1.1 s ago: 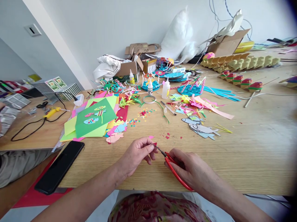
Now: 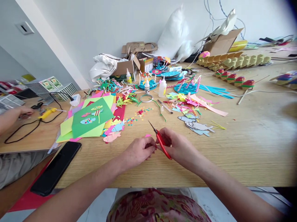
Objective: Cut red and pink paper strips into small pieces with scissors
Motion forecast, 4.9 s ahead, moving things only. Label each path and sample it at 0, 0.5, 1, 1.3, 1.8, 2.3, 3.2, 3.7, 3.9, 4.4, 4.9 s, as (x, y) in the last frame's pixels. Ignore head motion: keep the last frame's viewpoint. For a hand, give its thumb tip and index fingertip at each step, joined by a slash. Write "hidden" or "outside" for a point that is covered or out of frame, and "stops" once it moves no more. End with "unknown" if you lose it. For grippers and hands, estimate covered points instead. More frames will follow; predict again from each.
red-handled scissors: (160, 140) (159, 132) (161, 130) (160, 130) (169, 125) (167, 129) (170, 131) (170, 131) (168, 131) (176, 146) (178, 155)
small red paper piece: (155, 146) hidden hidden hidden (160, 131) (157, 135) (159, 134) (160, 136) (160, 136) (160, 134) (160, 134)
left hand: (156, 148)/(157, 151) (155, 139)/(157, 142) (156, 135)/(160, 137) (156, 135)/(160, 138) (160, 132)/(160, 135) (158, 137)/(157, 139) (160, 135)/(160, 139) (160, 134)/(161, 139) (161, 137)/(159, 140) stops
right hand: (158, 144)/(159, 143) (158, 135)/(158, 135) (159, 131)/(160, 131) (158, 132)/(160, 132) (160, 131)/(164, 126) (159, 136)/(163, 131) (161, 136)/(166, 131) (160, 137)/(166, 132) (159, 138)/(165, 133) (168, 143)/(173, 148) (172, 150)/(177, 158)

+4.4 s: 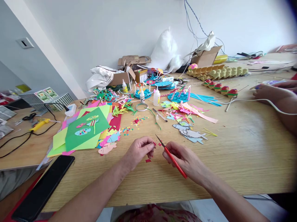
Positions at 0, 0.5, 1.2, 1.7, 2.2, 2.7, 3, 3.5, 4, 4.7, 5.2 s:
red-handled scissors: (171, 156) (173, 165) (173, 166) (177, 144) (172, 126) (173, 127) (172, 128) stops
small red paper piece: (155, 144) (155, 144) (156, 147) (144, 132) (137, 121) stops
small red paper scrap: (148, 161) (148, 161) (148, 161) (148, 161) (148, 161) (148, 161) (149, 161) (149, 160) (148, 160) (149, 158) (152, 155)
left hand: (156, 145)/(155, 148) (157, 147)/(155, 150) (158, 149)/(156, 152) (144, 133)/(144, 135) (135, 121)/(135, 123) (145, 148)/(147, 151) (148, 160)/(149, 162) (148, 160)/(149, 164) (145, 159)/(147, 162) (148, 158)/(148, 162) (150, 155)/(151, 157)
right hand: (163, 153)/(168, 158) (168, 161)/(173, 168) (169, 162)/(174, 170) (170, 141)/(174, 148) (168, 124)/(170, 128) (170, 125)/(172, 128) (168, 126)/(171, 129) stops

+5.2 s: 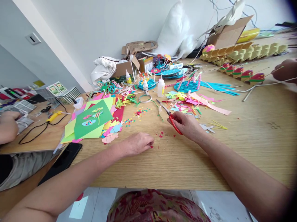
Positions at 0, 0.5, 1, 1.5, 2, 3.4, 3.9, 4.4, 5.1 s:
small red paper scrap: (152, 146) (153, 146) (154, 147) (157, 146) hidden (138, 113) stops
left hand: (150, 146)/(151, 148) (151, 145)/(149, 148) (154, 144)/(154, 146) (155, 146)/(155, 148) (150, 135)/(150, 138) (136, 110)/(138, 112) (137, 110)/(138, 112) (137, 116)/(139, 117) (144, 136)/(145, 138)

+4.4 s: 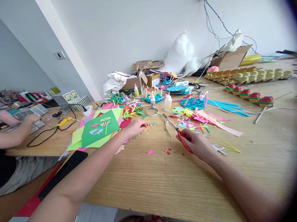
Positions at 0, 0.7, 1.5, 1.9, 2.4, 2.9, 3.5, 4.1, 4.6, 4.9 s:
red-handled scissors: (181, 137) (180, 138) (167, 156) (173, 155) (175, 159) (176, 155) (186, 183) (193, 189) (189, 186) (189, 184)
small pink paper strip: (151, 152) hidden hidden (163, 159) (165, 160) (165, 156) (162, 152) (169, 158) stops
left hand: (145, 129)/(146, 130) (151, 151)/(152, 153) (164, 160)/(164, 155) (165, 159)/(162, 151) (167, 161)/(166, 152) (167, 158)/(166, 160) (163, 153)/(163, 156) (173, 160)/(170, 162) (173, 161)/(172, 163) (174, 162)/(172, 164)
right hand: (179, 136)/(181, 140) (178, 137)/(181, 141) (162, 159)/(163, 156) (164, 157)/(168, 154) (166, 159)/(170, 157) (166, 156)/(172, 154) (178, 175)/(183, 186) (186, 181)/(193, 193) (183, 178)/(191, 189) (185, 179)/(191, 190)

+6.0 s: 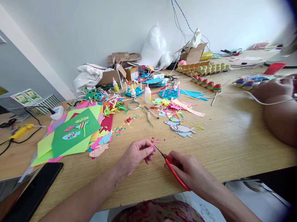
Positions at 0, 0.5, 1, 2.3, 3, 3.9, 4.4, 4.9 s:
red-handled scissors: (171, 165) (159, 147) (161, 141) (170, 170) (168, 171) (157, 155) (152, 149) (153, 148)
small pink paper strip: (153, 147) (154, 152) (152, 146) (151, 148) (151, 148) (139, 152) (146, 154) (146, 152)
left hand: (156, 149)/(154, 152) (157, 155)/(158, 157) (156, 150)/(155, 152) (153, 150)/(153, 155) (153, 153)/(153, 155) (142, 151)/(141, 155) (147, 154)/(147, 158) (145, 152)/(146, 153)
right hand: (168, 163)/(173, 170) (156, 150)/(158, 149) (152, 145)/(157, 142) (162, 166)/(167, 172) (163, 164)/(168, 172) (149, 159)/(154, 158) (148, 153)/(149, 150) (149, 152)/(150, 149)

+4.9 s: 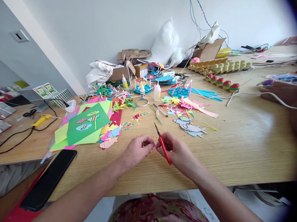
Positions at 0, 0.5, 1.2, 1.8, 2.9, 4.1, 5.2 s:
red-handled scissors: (162, 144) (164, 144) (174, 164) (176, 163) (162, 143) (178, 159) (175, 123)
small pink paper strip: (155, 147) (157, 146) (158, 142) (162, 143) (159, 150) (158, 143) hidden
left hand: (154, 147)/(155, 149) (157, 148)/(156, 149) (159, 141)/(159, 144) (162, 142)/(162, 144) (160, 151)/(160, 155) (161, 144)/(157, 148) unknown
right hand: (158, 147)/(159, 145) (160, 146)/(161, 145) (166, 156)/(171, 165) (169, 156)/(173, 165) (160, 146)/(162, 146) (171, 156)/(176, 160) (172, 120)/(175, 123)

